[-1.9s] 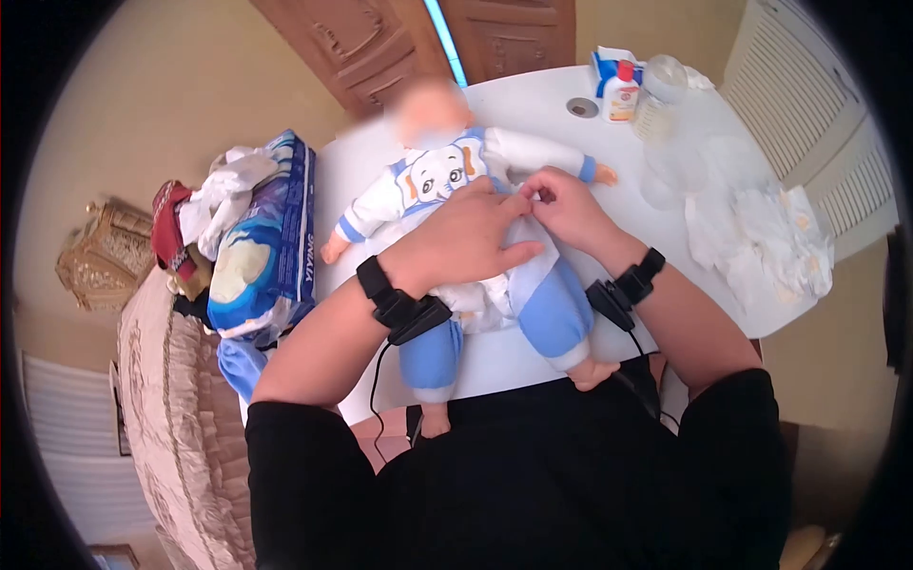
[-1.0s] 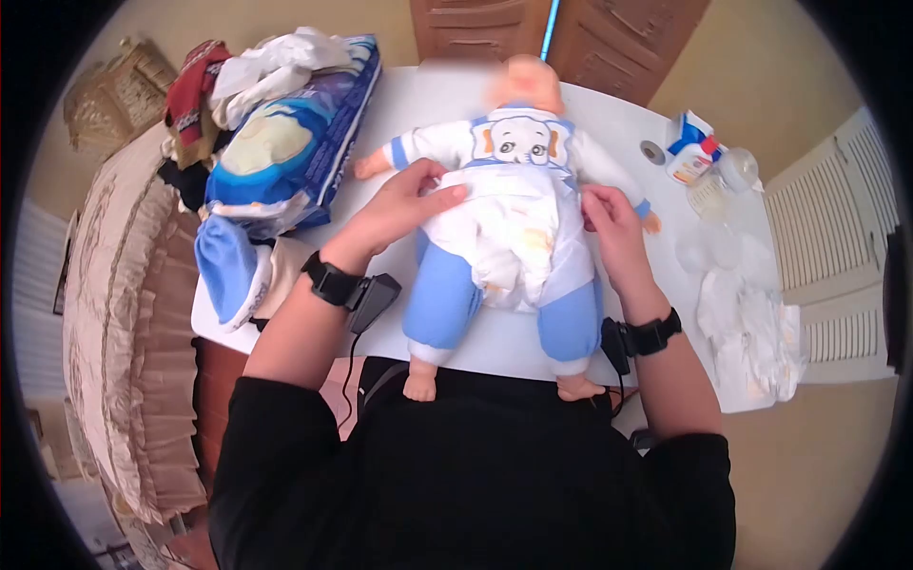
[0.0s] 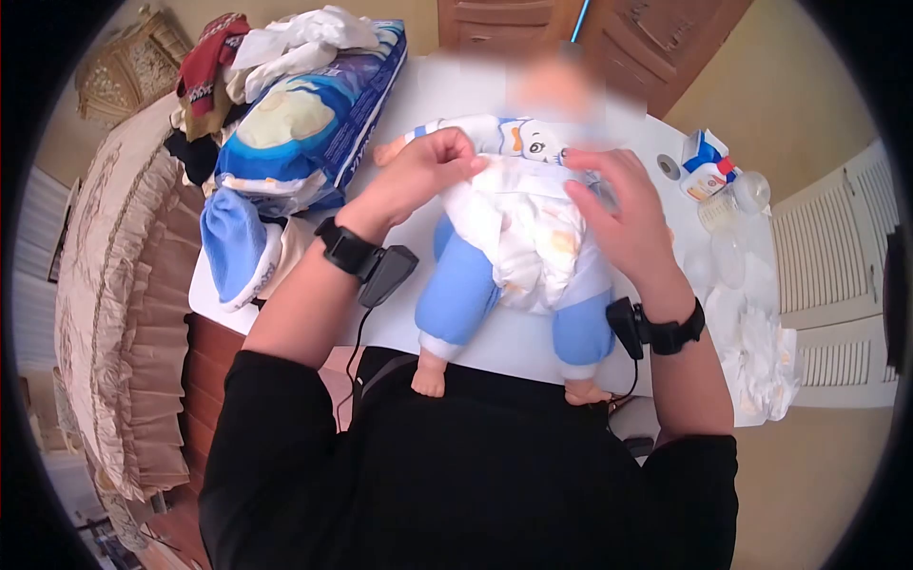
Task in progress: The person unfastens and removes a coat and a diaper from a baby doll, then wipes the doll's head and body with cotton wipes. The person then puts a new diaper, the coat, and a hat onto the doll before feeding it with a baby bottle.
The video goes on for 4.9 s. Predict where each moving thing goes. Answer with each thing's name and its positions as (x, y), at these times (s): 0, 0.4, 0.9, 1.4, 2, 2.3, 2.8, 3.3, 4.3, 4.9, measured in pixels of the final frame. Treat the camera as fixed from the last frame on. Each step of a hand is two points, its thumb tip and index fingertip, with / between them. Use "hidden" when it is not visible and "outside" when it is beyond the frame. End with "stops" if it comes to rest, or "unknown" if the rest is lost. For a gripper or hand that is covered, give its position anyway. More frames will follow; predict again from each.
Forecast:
white patterned diaper: (525, 231) (523, 229) (525, 230) (523, 233) (528, 257) (532, 270) (558, 239) (557, 235) (559, 254) (559, 254)
left hand: (483, 165)/(473, 170) (468, 139)/(472, 159) (475, 271)/(474, 229) (445, 198)/(453, 184) (461, 189)/(451, 186) (471, 182)/(468, 174) (502, 195)/(507, 179) (501, 186)/(501, 161) (520, 209)/(510, 190) (573, 180)/(574, 136)
right hand: (570, 184)/(576, 164) (499, 176)/(511, 174) (482, 184)/(497, 180) (488, 182)/(490, 176) (484, 216)/(493, 213) (484, 222)/(501, 211) (581, 168)/(579, 161) (611, 259)/(636, 206) (604, 258)/(619, 222) (600, 179)/(614, 139)

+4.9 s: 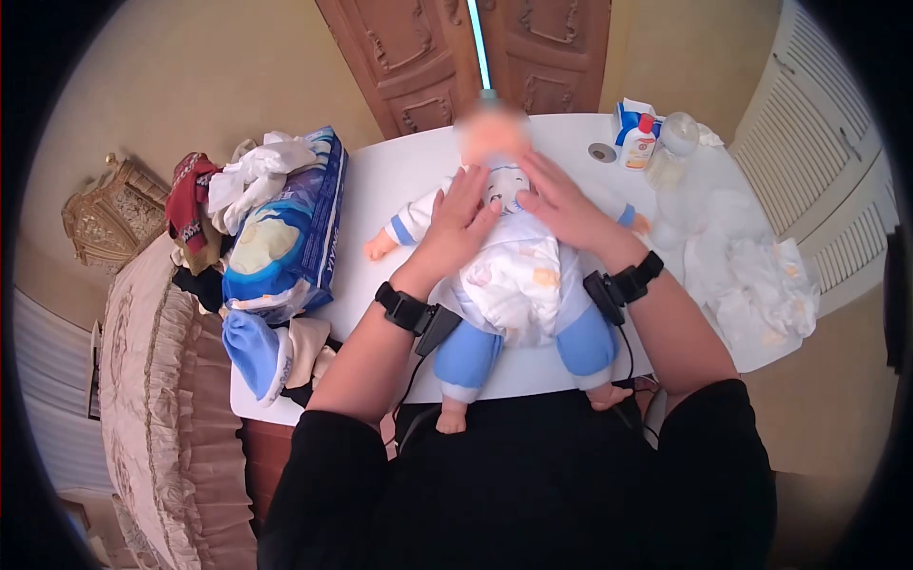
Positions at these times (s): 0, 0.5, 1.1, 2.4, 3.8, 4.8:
black and cream coat: (307, 356) (307, 356) (307, 356) (307, 356) (307, 356) (175, 429)
left hand: (496, 211)/(487, 173) (490, 231)/(491, 189) (489, 239)/(487, 195) (249, 345)/(222, 327) (305, 349)/(269, 327) (57, 352)/(56, 322)
right hand: (518, 200)/(521, 158) (519, 201)/(515, 162) (518, 221)/(495, 183) unknown

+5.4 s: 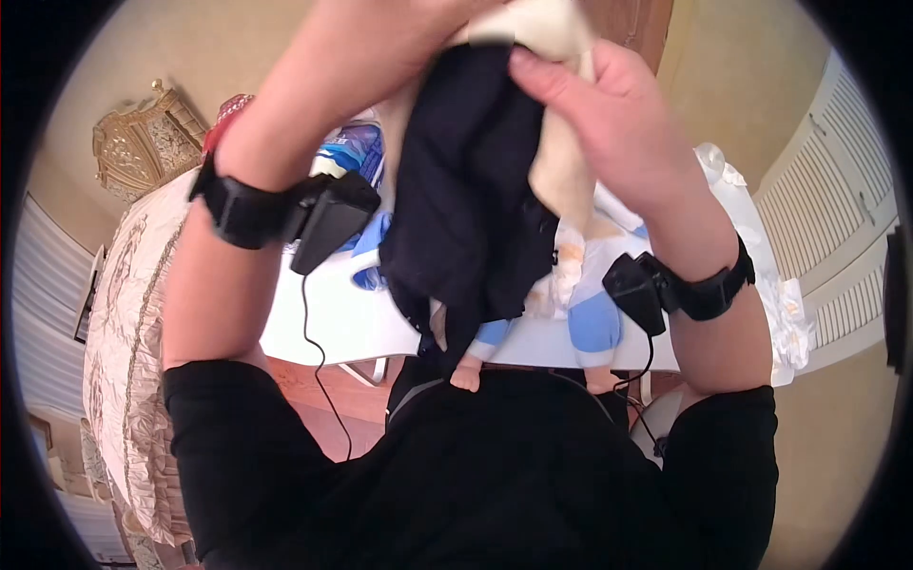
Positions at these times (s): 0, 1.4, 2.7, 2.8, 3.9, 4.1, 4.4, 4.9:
black and cream coat: (478, 178) (494, 195) (498, 179) (491, 174) (478, 226) (485, 222) (464, 214) (362, 213)
left hand: outside (402, 153)/(410, 167) (402, 151)/(410, 157) (381, 134)/(392, 141) (419, 106)/(431, 66) (429, 105)/(414, 76) (379, 139)/(363, 137) (318, 108)/(309, 100)
right hand: (525, 72)/(500, 64) (581, 66)/(562, 79) (586, 29)/(568, 37) (593, 30)/(574, 37) (528, 96)/(512, 103) (478, 81)/(452, 107) (422, 170)/(399, 181) (442, 267)/(448, 200)

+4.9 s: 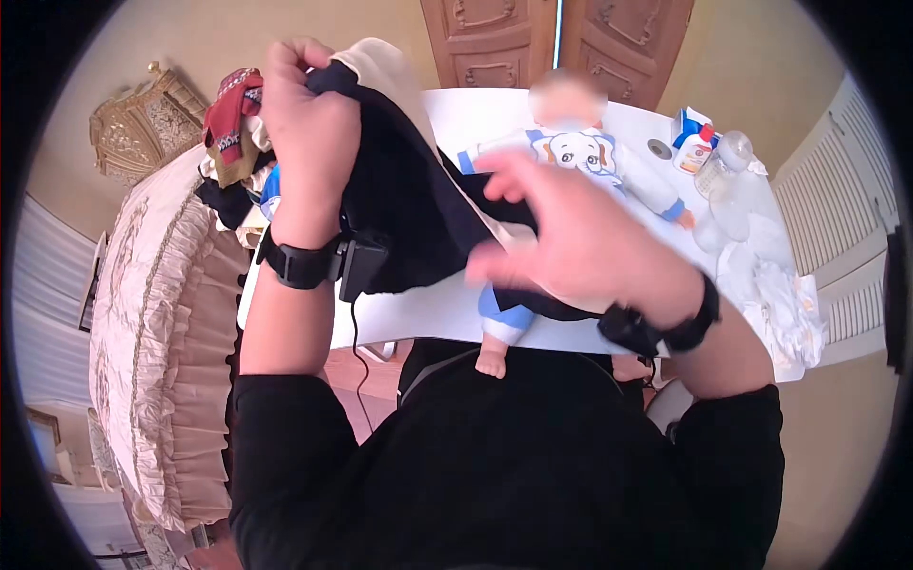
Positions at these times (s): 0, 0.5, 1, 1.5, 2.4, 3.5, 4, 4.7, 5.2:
baby doll in blue and white outfit: (573, 160) (573, 160) (573, 160) (573, 160) (573, 177) (573, 166) (573, 167) (582, 168) (589, 172)
white patterned diaper: (584, 288) (584, 288) (584, 288) (584, 288) (584, 288) (590, 193) (595, 190) (606, 193) (653, 187)
black and cream coat: (407, 192) (512, 199) (501, 195) (428, 184) (454, 188) hidden hidden hidden hidden
left hand: (339, 71)/(329, 61) (413, 173)/(396, 75) (447, 159)/(429, 138) (365, 152)/(397, 151) (496, 179)/(507, 182) unknown
right hand: (485, 252)/(490, 177) (538, 125)/(522, 112) (526, 117)/(527, 116) (482, 206)/(443, 157) (614, 153)/(598, 178) (601, 142)/(581, 146) (617, 133)/(589, 136) (632, 130)/(607, 122) (633, 122)/(603, 116)

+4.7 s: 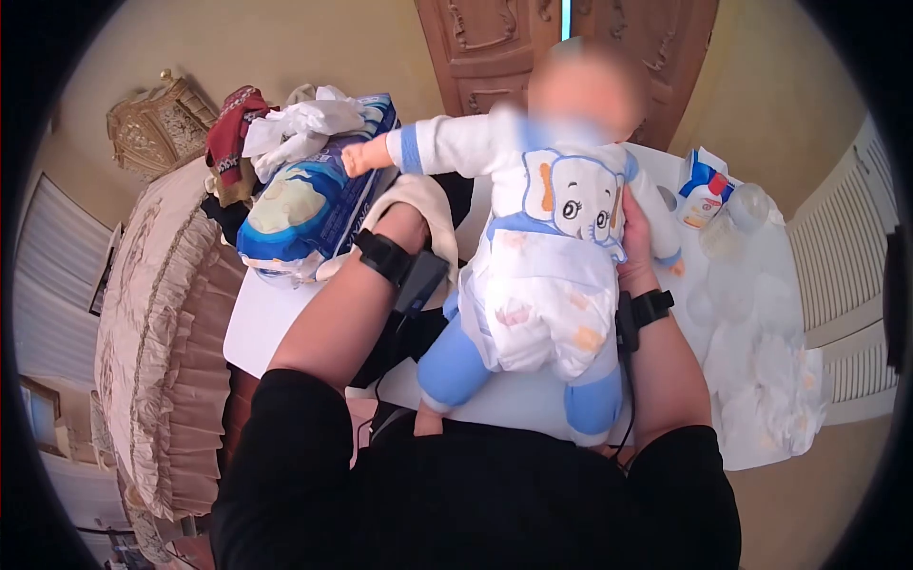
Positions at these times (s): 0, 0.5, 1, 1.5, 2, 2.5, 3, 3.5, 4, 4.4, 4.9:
baby doll in blue and white outfit: (556, 234) (548, 248) (530, 259) (503, 270) hidden hidden hidden hidden hidden hidden hidden
white patterned diaper: (542, 305) (608, 340) (682, 344) (591, 322) hidden hidden hidden hidden hidden hidden hidden
black and cream coat: hidden hidden hidden hidden (579, 143) (579, 147) (591, 247) (613, 251) (637, 245) (637, 241) (635, 233)
right hand: (624, 185)/(595, 174) (621, 180)/(586, 171) (598, 183)/(553, 179) (567, 198)/(534, 192) (571, 243)/(554, 216) (587, 182)/(597, 160) (633, 183)/(623, 166) (663, 161)/(649, 163) (710, 164)/(673, 153) (704, 191)/(682, 174) (645, 198)/(649, 188)

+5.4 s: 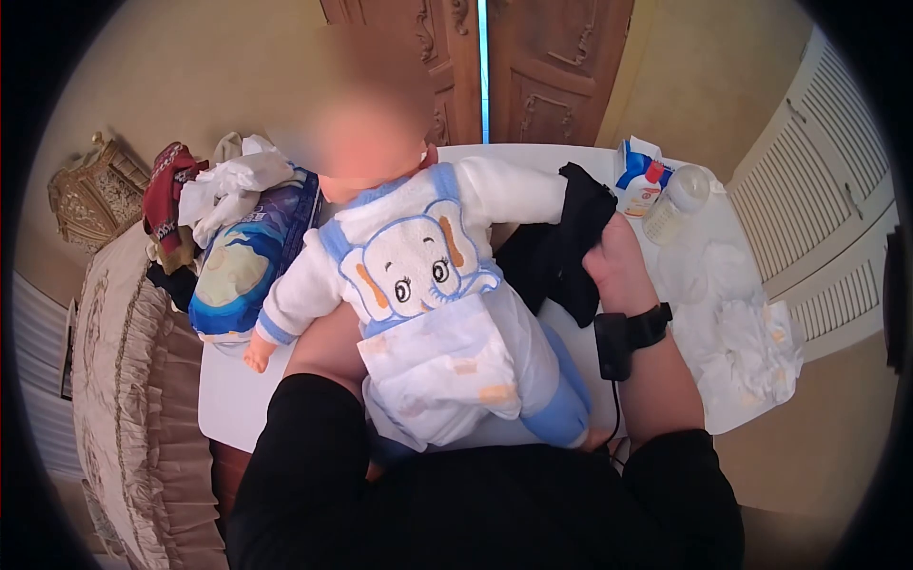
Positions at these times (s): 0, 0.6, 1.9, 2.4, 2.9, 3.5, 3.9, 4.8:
black and cream coat: (565, 245) (567, 248) (547, 241) (534, 236) (502, 265) (479, 202) (505, 230) (504, 230)
right hand: (583, 187)/(570, 174) (577, 191)/(565, 183) (533, 177)/(517, 175) (554, 180)/(543, 184) (498, 195)/(511, 186) (449, 213)/(444, 224) (456, 157)/(451, 125) (506, 283)/(529, 269)

